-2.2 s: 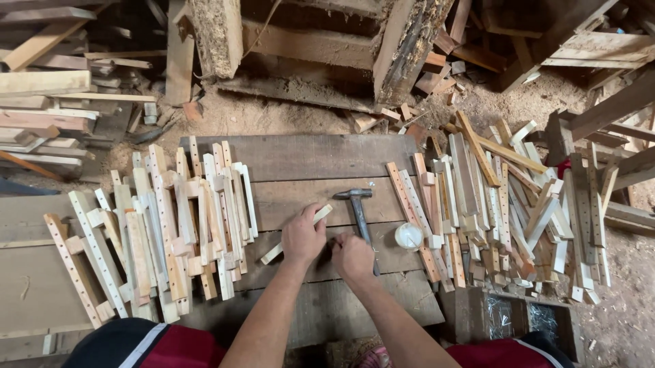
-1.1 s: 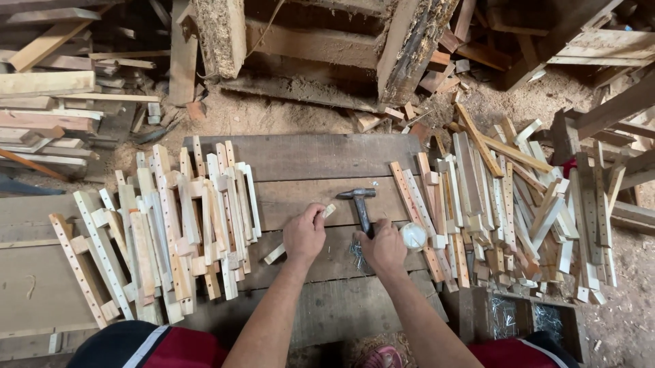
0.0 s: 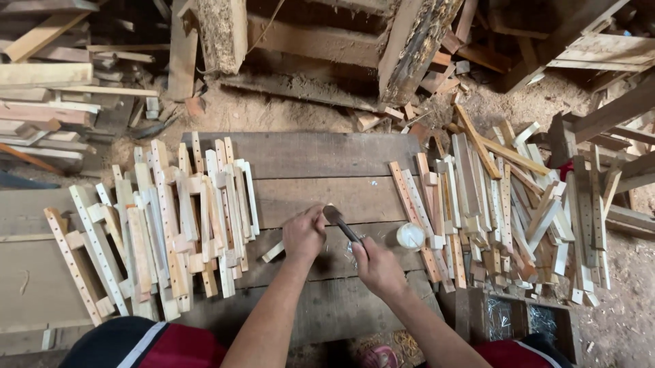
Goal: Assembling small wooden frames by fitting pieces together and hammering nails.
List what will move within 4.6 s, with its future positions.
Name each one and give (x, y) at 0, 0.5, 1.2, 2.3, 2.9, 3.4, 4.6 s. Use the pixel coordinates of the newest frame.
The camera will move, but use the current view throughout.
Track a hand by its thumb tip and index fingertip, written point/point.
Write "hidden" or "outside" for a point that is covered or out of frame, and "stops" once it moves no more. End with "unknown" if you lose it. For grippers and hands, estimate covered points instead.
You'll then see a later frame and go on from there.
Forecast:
hammer with dark handle: (346, 230) (348, 221) (355, 219) (354, 231) stops
short wooden bar with two end blocks: (298, 234) (300, 233) (300, 234) (336, 253) (349, 256) (351, 257) (332, 233)
thin glue applicator stick: hidden hidden hidden (416, 243) (398, 225) (384, 228) (347, 279)
left hand: (323, 218)/(323, 213) (321, 223)/(319, 207) (321, 223)/(317, 211) (344, 226)/(345, 230) (352, 226)/(363, 232) (356, 225)/(367, 233) (324, 203)/(339, 205)
right hand: (354, 246)/(359, 254) (355, 237)/(360, 250) (359, 236)/(367, 248) (423, 252)/(421, 255) (412, 238)/(409, 240) (396, 242)/(396, 240) (365, 286)/(366, 289)

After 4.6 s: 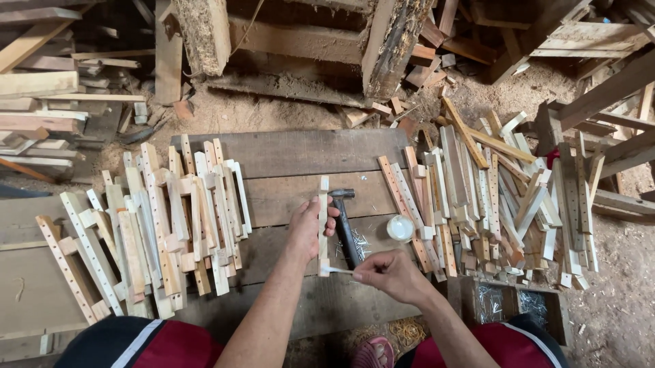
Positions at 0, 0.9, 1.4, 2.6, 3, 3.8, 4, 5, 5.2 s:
short wooden bar with two end blocks: (323, 227) (324, 231) (335, 233) (418, 236) (424, 220) (359, 234) (358, 231) (371, 233) (371, 233)
long wooden strip with drilled holes: (494, 194) (494, 194) (494, 194) (504, 197) (522, 198) (334, 227) (333, 222) (361, 237) (363, 238)
left hand: (315, 198)/(329, 199) (321, 201)/(323, 205) (332, 202)/(335, 205) (421, 210)/(416, 205) (432, 195)/(422, 184) (341, 223)/(354, 223) (343, 225)/(355, 221) (368, 230)/(367, 219) (372, 231)/(368, 223)
right hand: (357, 277)/(358, 280) (434, 229)/(433, 230) (430, 254)/(435, 253) (494, 232)/(491, 243) (529, 226)/(510, 227) (345, 261)/(349, 262) (350, 252)/(358, 250) (387, 246)/(383, 262) (386, 244)/(379, 260)

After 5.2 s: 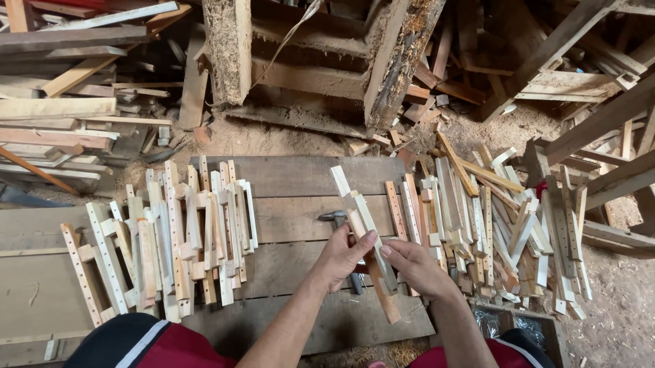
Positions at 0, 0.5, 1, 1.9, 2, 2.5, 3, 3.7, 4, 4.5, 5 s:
short wooden bar with two end blocks: (372, 240) (359, 226) (342, 213) (340, 209) (340, 209) (340, 209) (341, 211) (346, 211) (344, 209) (363, 230) (363, 244)
long wooden strip with drilled holes: (365, 244) (352, 228) (333, 217) (332, 213) (331, 214) (331, 214) (331, 216) (336, 215) (335, 212) (357, 227) (350, 247)
left hand: (373, 237)/(370, 231) (362, 219)/(352, 221) (342, 202)/(332, 208) (337, 199)/(332, 207) (338, 200)/(333, 207) (338, 201)/(333, 210) (339, 202)/(334, 211) (342, 203)/(337, 212) (344, 202)/(337, 209) (364, 227)/(360, 216) (331, 215)/(332, 200)
right hand: (386, 251)/(380, 266) (389, 248)/(383, 239) (374, 258)/(379, 237) (376, 250)/(376, 239) (376, 250)/(376, 239) (375, 251)/(376, 240) (371, 256)/(379, 239) (373, 257)/(388, 241) (371, 257)/(387, 240) (375, 256)/(368, 257) (378, 266)/(360, 272)

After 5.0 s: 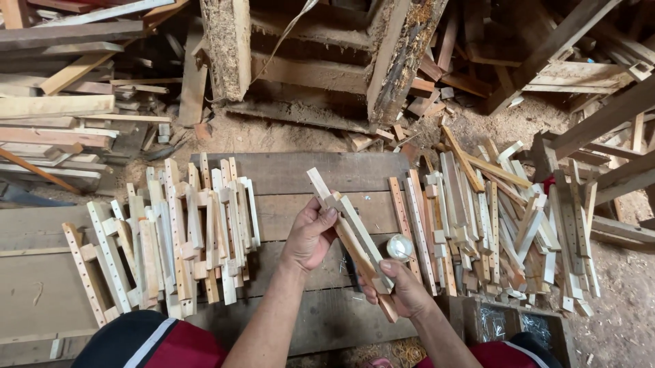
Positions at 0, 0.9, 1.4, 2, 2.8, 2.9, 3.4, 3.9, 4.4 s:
hammer with dark handle: (349, 261) (349, 261) (349, 261) (349, 261) (349, 261) (349, 261) (359, 233) (365, 248) (359, 226)
short wooden bar with two end blocks: (365, 242) (348, 231) (332, 218) (331, 219) (328, 232) (329, 232) (322, 232) (316, 232) (319, 226)
long wooden strip with drilled holes: (352, 245) (348, 233) (331, 219) (330, 219) (314, 243) (313, 240) (310, 237) (318, 249) (323, 247)
left hand: (333, 214)/(334, 198) (345, 219)/(344, 219) (323, 200)/(322, 207) (321, 207)/(323, 207) (304, 234)/(321, 220) (306, 231)/(321, 222) (316, 225)/(311, 224) (325, 238)/(312, 234) (326, 238)/(314, 236)
right hand: (381, 265)/(362, 270) (363, 258)/(354, 260) (353, 262)/(361, 249) (356, 262)/(359, 252) (343, 248)/(312, 264) (353, 243)/(322, 251) (357, 258)/(372, 265) (363, 272)/(380, 278) (336, 233)/(336, 226)

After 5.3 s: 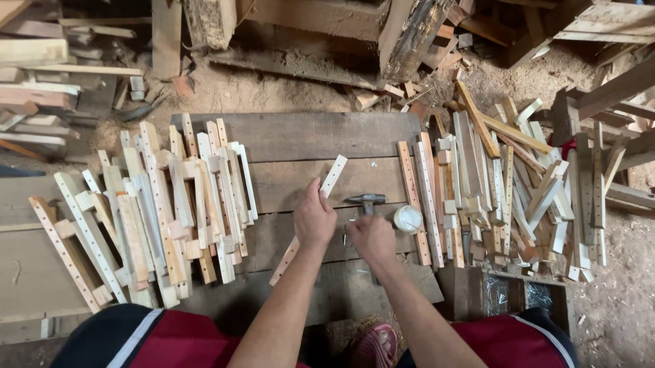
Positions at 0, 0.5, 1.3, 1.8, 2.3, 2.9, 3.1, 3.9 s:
hammer with dark handle: (368, 211) (368, 211) (368, 211) (372, 228) (377, 221) (350, 205) (348, 206) (345, 203)
left hand: (322, 198)/(318, 182) (322, 198)/(321, 183) (333, 196)/(331, 191) (324, 192)/(327, 187) (323, 193)/(327, 186) (324, 194)/(325, 188) (324, 195)/(326, 192) (322, 200)/(319, 188)
right hand: (351, 228)/(354, 228) (346, 248)/(351, 246) (342, 199)/(339, 188) (362, 220)/(375, 214) (368, 232)/(379, 233) (358, 225)/(353, 234) (358, 226)/(353, 239) (354, 221)/(357, 238)

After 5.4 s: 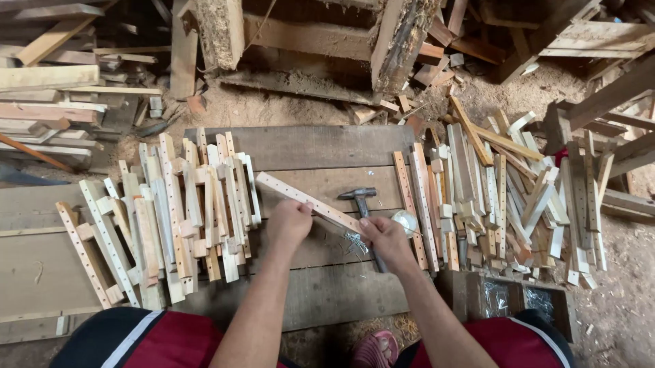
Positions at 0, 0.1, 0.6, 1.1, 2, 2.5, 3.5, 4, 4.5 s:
hammer with dark handle: (365, 219) (365, 219) (365, 219) (365, 219) (365, 219) (362, 212) (339, 206) stops
long wooden strip with drilled holes: (315, 205) (317, 208) (295, 225) stops
left hand: (309, 209)/(308, 217) (329, 218)/(322, 197) (319, 208)/(313, 202) (319, 207)/(311, 197) (321, 201)/(322, 199) (314, 201)/(317, 197) (315, 203)/(316, 191) (317, 208)/(311, 195) (319, 206)/(311, 196)
right hand: (362, 222)/(362, 224) (363, 220)/(361, 222) (345, 244)/(344, 239) (341, 236)/(342, 235) (328, 199)/(326, 201) (359, 225)/(373, 226) (348, 227)/(345, 235) (348, 226)/(352, 237) (348, 222)/(347, 230)

